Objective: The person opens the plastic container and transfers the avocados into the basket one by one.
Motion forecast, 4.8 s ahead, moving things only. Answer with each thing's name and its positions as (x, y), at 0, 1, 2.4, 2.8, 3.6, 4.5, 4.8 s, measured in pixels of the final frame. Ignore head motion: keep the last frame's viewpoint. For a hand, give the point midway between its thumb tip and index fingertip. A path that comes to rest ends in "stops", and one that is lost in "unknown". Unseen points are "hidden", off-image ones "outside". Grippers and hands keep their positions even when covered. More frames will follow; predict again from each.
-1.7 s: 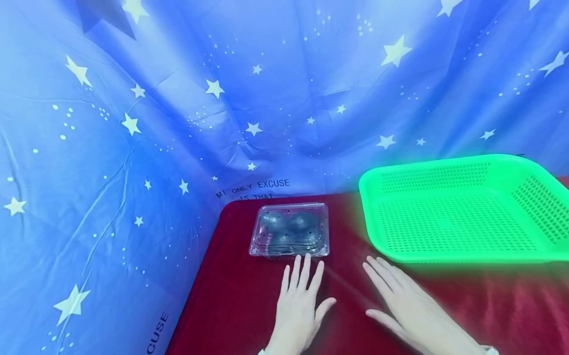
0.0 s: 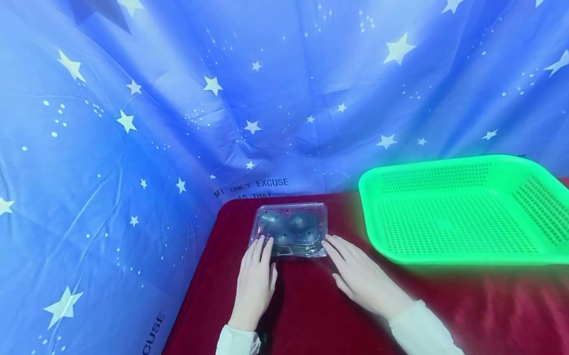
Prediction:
left hand: (280, 252) (271, 247) stops
right hand: (336, 262) (323, 250) (321, 246) (319, 246) (320, 246) (316, 248) (316, 249)

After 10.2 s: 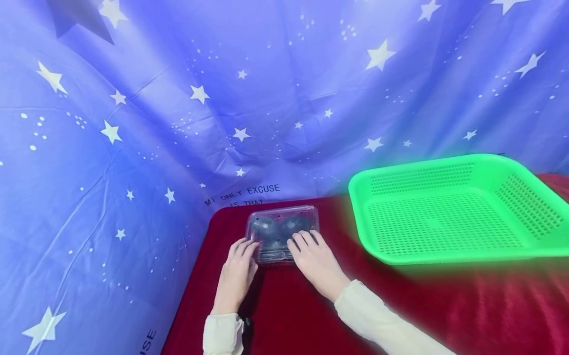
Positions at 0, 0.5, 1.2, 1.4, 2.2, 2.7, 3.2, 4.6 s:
clear plastic clamshell container: (282, 235) (282, 233) (281, 232) (281, 230) (281, 229) (279, 227) (280, 225) (280, 222)
left hand: (262, 253) (259, 250) (257, 245) (256, 241) (251, 235) (245, 235) (245, 230) (239, 214)
right hand: (304, 254) (304, 253) (304, 242) (306, 240) (308, 230) (306, 229) (310, 221) (314, 205)

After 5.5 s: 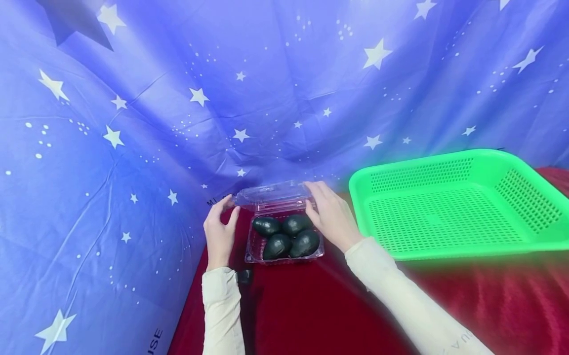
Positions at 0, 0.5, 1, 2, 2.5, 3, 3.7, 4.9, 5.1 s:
left hand: (241, 202) (248, 209) (247, 223) (250, 236) (252, 240) (254, 243) stops
right hand: (313, 192) (314, 196) (309, 208) (310, 242) (309, 244) (309, 245) (307, 246) stops

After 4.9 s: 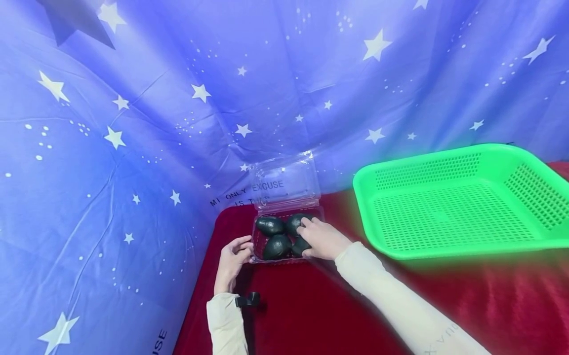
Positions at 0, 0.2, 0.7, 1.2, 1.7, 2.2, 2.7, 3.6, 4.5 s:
dark green avocado: (303, 246) (303, 245) (302, 242) (302, 241) (306, 237) (314, 232) (326, 225) (346, 217) (368, 209)
right hand: (308, 245) (307, 245) (306, 243) (305, 241) (310, 237) (319, 231) (330, 225) (350, 217) (370, 210)

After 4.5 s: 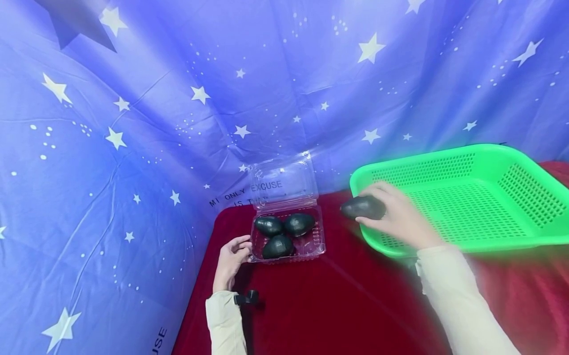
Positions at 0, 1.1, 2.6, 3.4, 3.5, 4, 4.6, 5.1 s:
dark green avocado: (364, 208) (384, 210) (393, 226) (398, 229) stops
right hand: (366, 209) (385, 211) (396, 224) (397, 216) (395, 214) (376, 206) (351, 209) (333, 214)

